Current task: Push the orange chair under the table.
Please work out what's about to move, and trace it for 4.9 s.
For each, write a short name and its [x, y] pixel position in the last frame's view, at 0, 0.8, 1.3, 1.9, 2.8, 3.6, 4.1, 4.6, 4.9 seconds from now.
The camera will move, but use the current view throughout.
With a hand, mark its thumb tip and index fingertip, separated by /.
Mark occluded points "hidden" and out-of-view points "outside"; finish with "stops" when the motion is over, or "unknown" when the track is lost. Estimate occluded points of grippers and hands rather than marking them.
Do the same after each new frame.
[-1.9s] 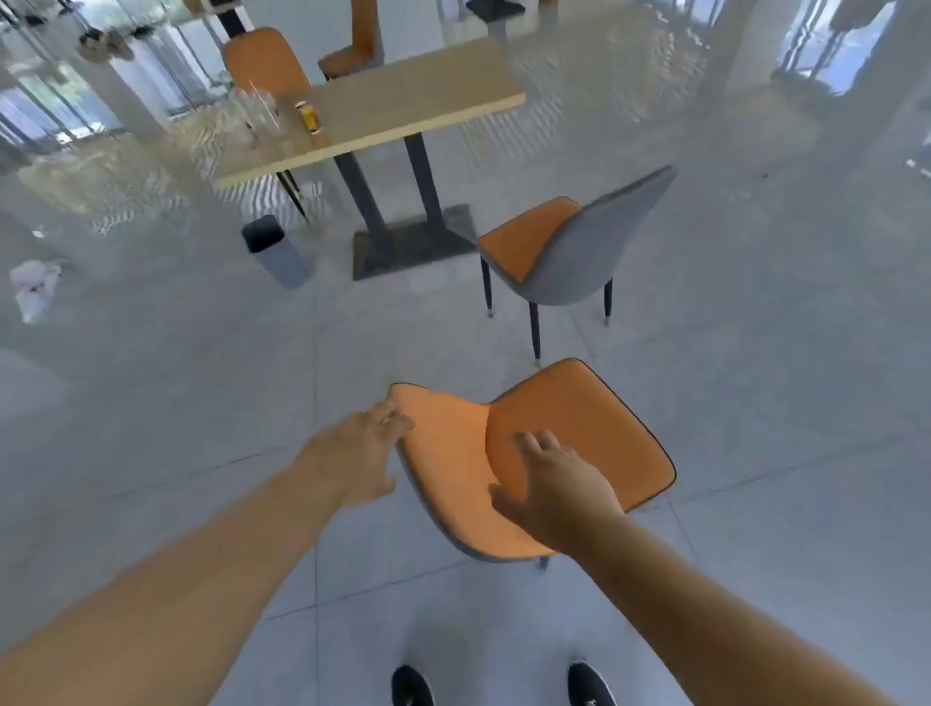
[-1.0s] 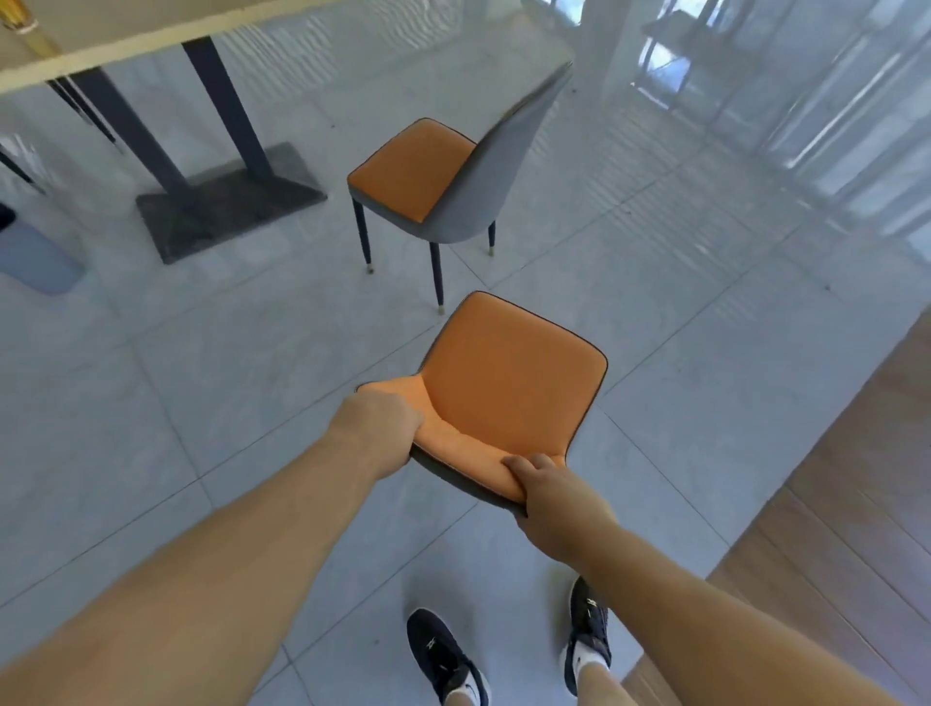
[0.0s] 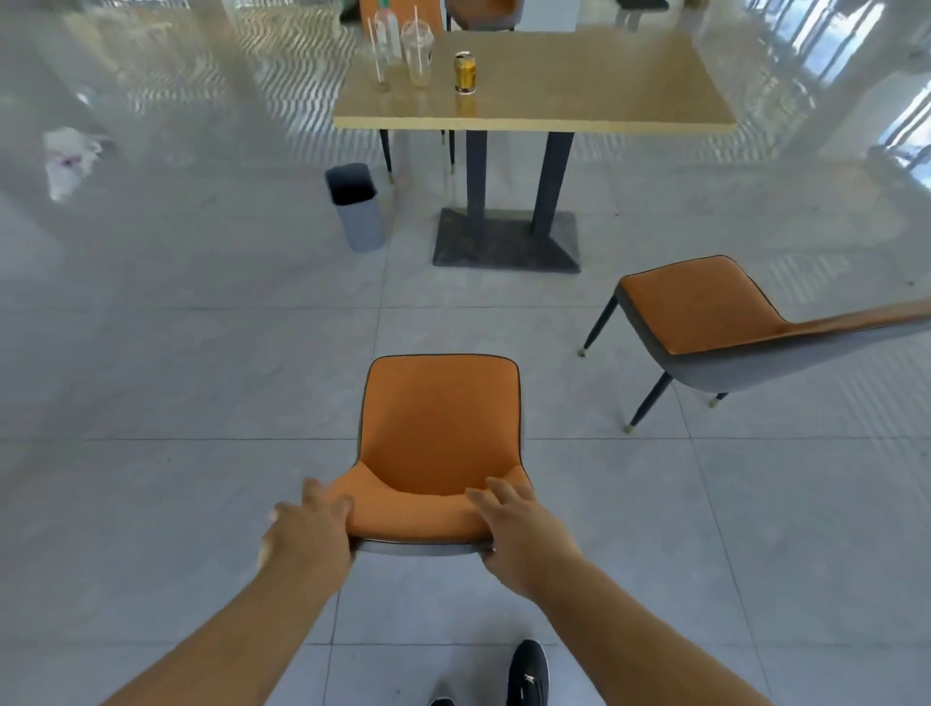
orange chair with grey back: [436, 451] [447, 346] [459, 282] [459, 223] [448, 230] stops
left hand: [358, 538]/[346, 506] [392, 369]/[404, 347] [408, 271]/[421, 255] [418, 184]/[430, 175] [626, 125]/[613, 119] outside/[899, 300] outside/[862, 305] [920, 335]/[864, 313] [876, 327]/[844, 317]
right hand: [483, 542]/[468, 487] [495, 366]/[479, 347] [502, 268]/[487, 258] [500, 180]/[489, 175] [678, 128]/[693, 120] outside outside outside/[918, 300] [917, 309]/[885, 297]

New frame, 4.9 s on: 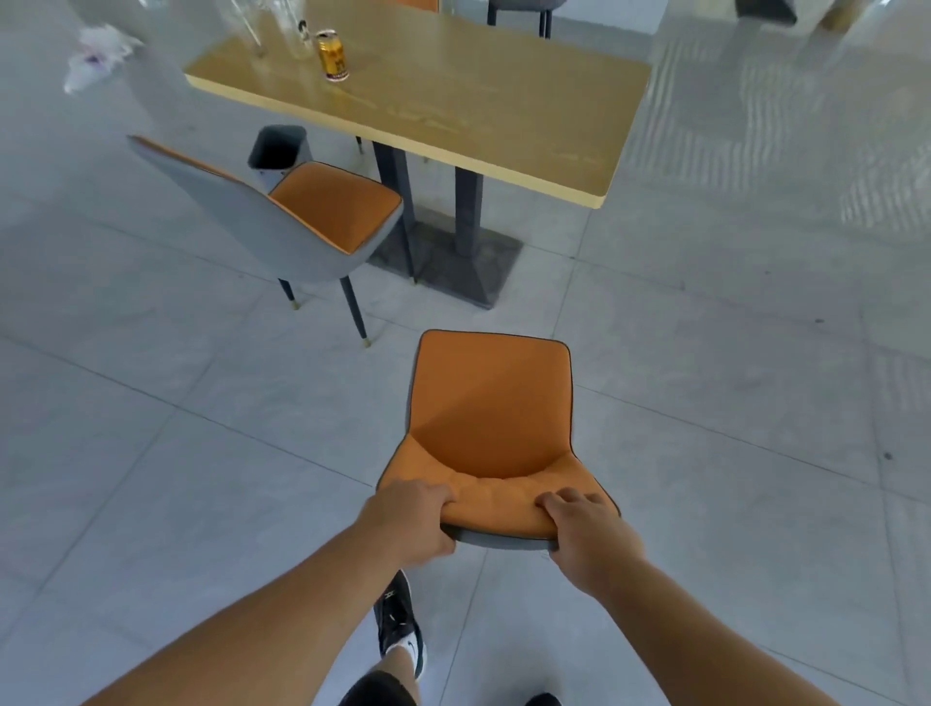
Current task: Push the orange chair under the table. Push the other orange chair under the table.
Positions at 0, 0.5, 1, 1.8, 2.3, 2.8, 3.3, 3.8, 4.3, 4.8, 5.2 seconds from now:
orange chair with grey back: [298, 226] [298, 226] [298, 226] [298, 226] [303, 230] [309, 241] [318, 243] stops
orange chair with grey back: [492, 434] [443, 358] [449, 308] [476, 297] [478, 302] [457, 300] [436, 306] stops
left hand: [449, 540]/[453, 505] [348, 383]/[366, 358] [362, 279]/[379, 260] [288, 195]/[299, 181] [213, 197]/[230, 183] [233, 199]/[245, 193] [323, 96]/[332, 96] outside outside outside outside
right hand: [547, 535]/[537, 498] [434, 398]/[440, 377] [435, 300]/[445, 284] [375, 244]/[384, 238] [356, 239]/[359, 237] [322, 222]/[322, 226] [378, 129]/[402, 138] outside outside outside outside

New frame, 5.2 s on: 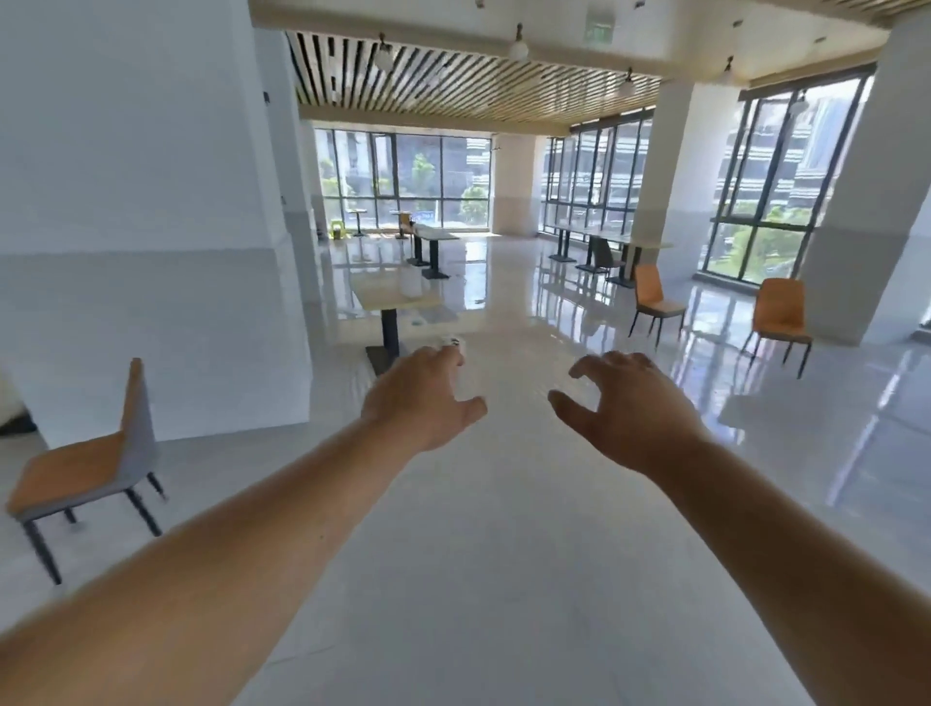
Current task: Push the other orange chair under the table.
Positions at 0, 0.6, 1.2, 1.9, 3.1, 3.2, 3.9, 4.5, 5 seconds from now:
orange chair with grey back: [95, 463] [95, 463] [95, 463] [95, 463] [98, 462] [96, 465] [130, 517] [126, 593] outside
left hand: [489, 402]/[460, 360] [265, 317]/[243, 317] [247, 268]/[232, 269] [155, 276]/[138, 277] [142, 373]/[124, 381] [138, 378]/[127, 383] [172, 399]/[170, 398] [149, 437]/[143, 444] [77, 508]/[66, 519]
right hand: [550, 393]/[571, 371] [297, 319]/[304, 316] [263, 259]/[267, 260] [179, 278]/[177, 277] [143, 363]/[127, 370] [139, 368]/[125, 373] [146, 395]/[137, 401] [103, 443]/[100, 450] [12, 517]/[7, 529]

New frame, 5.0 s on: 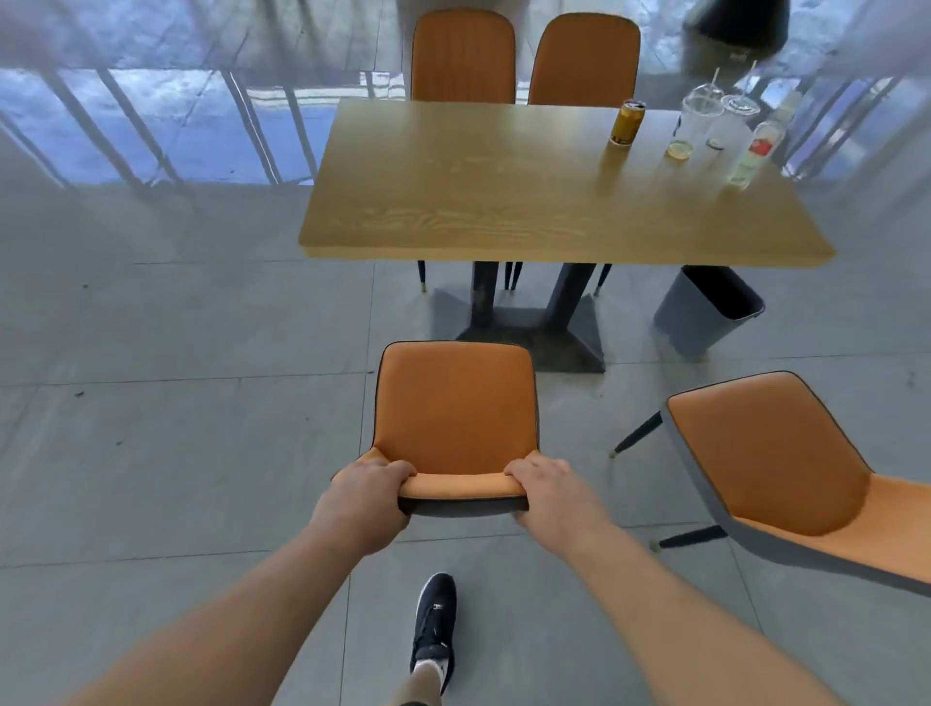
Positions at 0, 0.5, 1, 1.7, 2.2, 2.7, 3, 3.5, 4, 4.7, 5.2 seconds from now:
orange chair with grey back: [455, 425] [455, 372] [471, 365] [471, 365] [471, 365] [471, 365] [471, 365] [471, 365] [471, 365] [455, 363] [460, 360]
orange chair with grey back: [793, 473] [793, 473] [793, 473] [793, 473] [824, 473] [840, 478] [829, 475] [736, 422] [691, 353] [694, 337] [681, 334]
left hand: [410, 498]/[421, 478] [431, 408]/[415, 382] [739, 374]/[697, 335] outside outside outside outside [847, 503]/[848, 488] [740, 394]/[739, 374] [611, 382]/[599, 364] [535, 383]/[529, 385]
right hand: [517, 503]/[506, 477] [497, 396]/[499, 374] [789, 385]/[795, 371] outside outside outside outside outside/[899, 461] [821, 386]/[809, 369] [760, 384]/[742, 370] [724, 382]/[709, 379]

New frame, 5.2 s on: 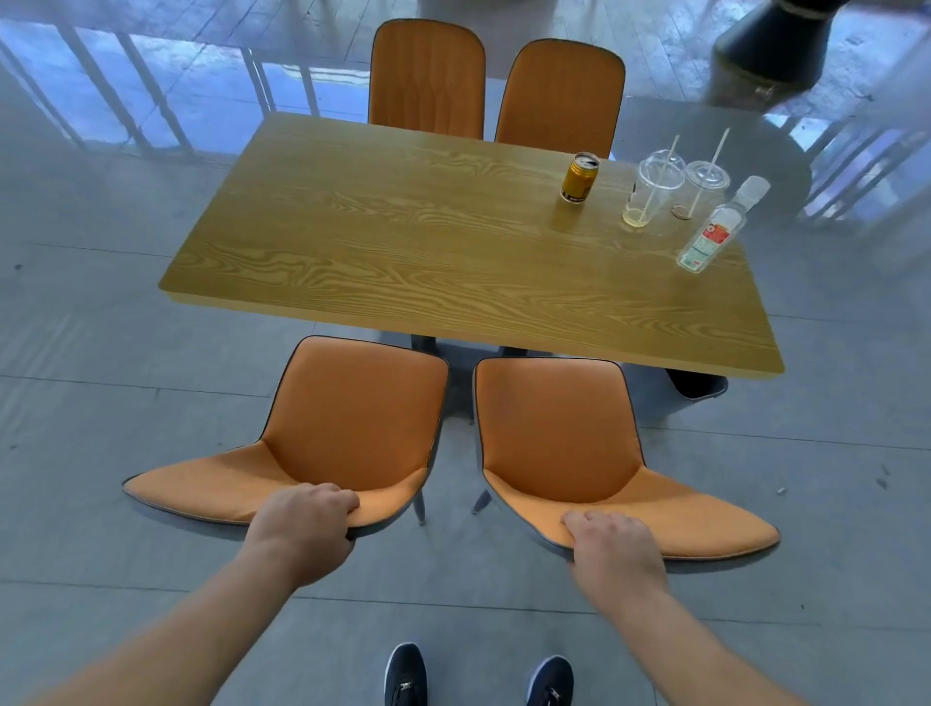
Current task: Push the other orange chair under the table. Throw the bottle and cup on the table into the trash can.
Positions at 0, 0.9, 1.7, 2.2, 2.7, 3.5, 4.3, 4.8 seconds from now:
orange chair with grey back: [335, 437] [350, 450] [456, 416] stops
orange chair with grey back: [575, 454] [561, 466] [585, 508] stops
left hand: [350, 523]/[350, 520] [405, 529]/[404, 538] [576, 400]/[530, 354] outside unknown
right hand: [588, 547]/[575, 536] [529, 547]/[521, 559] [655, 437]/[674, 411] unknown

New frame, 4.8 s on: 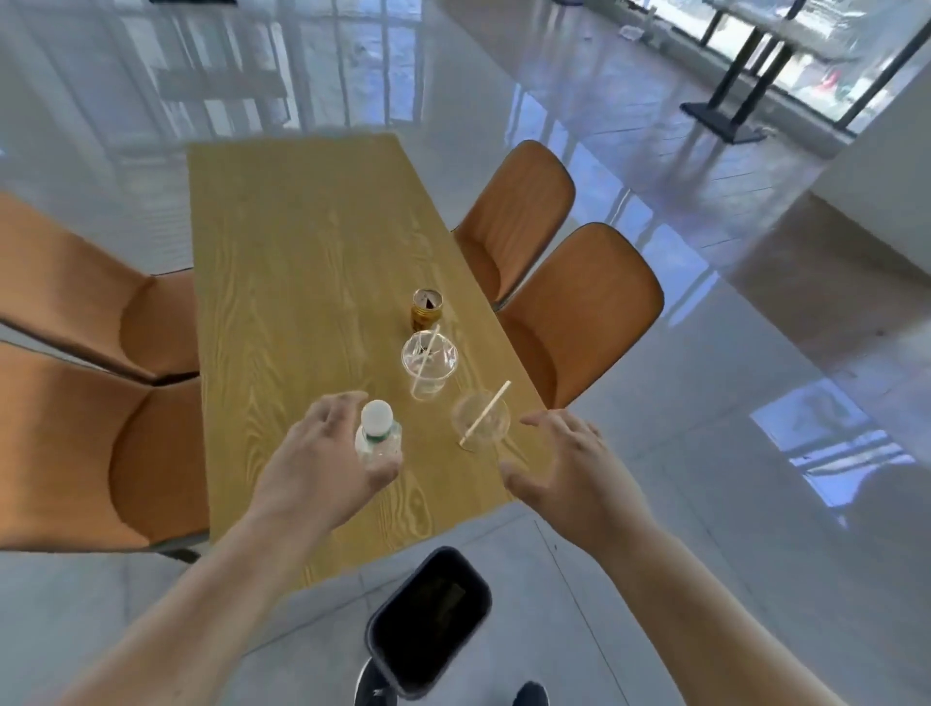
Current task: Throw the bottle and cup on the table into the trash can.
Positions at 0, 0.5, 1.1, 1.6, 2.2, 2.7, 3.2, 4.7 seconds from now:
clear plastic bottle with white cap: [378, 437] [369, 438] [398, 561] [394, 607] [390, 622] [394, 642] stops
flat-lidded clear plastic cup with straw: [480, 421] [477, 418] [478, 540] [507, 596] [459, 593] hidden hidden hidden
dome-lidded clear plastic cup with straw: [429, 362] [429, 362] [429, 362] [429, 362] [429, 362] [429, 362] [429, 362] [413, 621]
gold drink can: [426, 309] [426, 309] [426, 309] [426, 309] [426, 309] [426, 309] [426, 309] [487, 580]
left hand: [402, 452]/[358, 389] [418, 435]/[375, 418] [442, 584]/[413, 569] outside/[416, 667] [426, 651]/[395, 631] [441, 629]/[391, 601] [467, 357]/[401, 324] [457, 659]/[396, 598]
right hand: [501, 460]/[521, 415] [471, 436]/[484, 376] [483, 597]/[482, 506] [510, 685]/[518, 553] [456, 638]/[461, 559] [475, 590]/[482, 537] [464, 325]/[469, 287] [483, 613]/[487, 557]

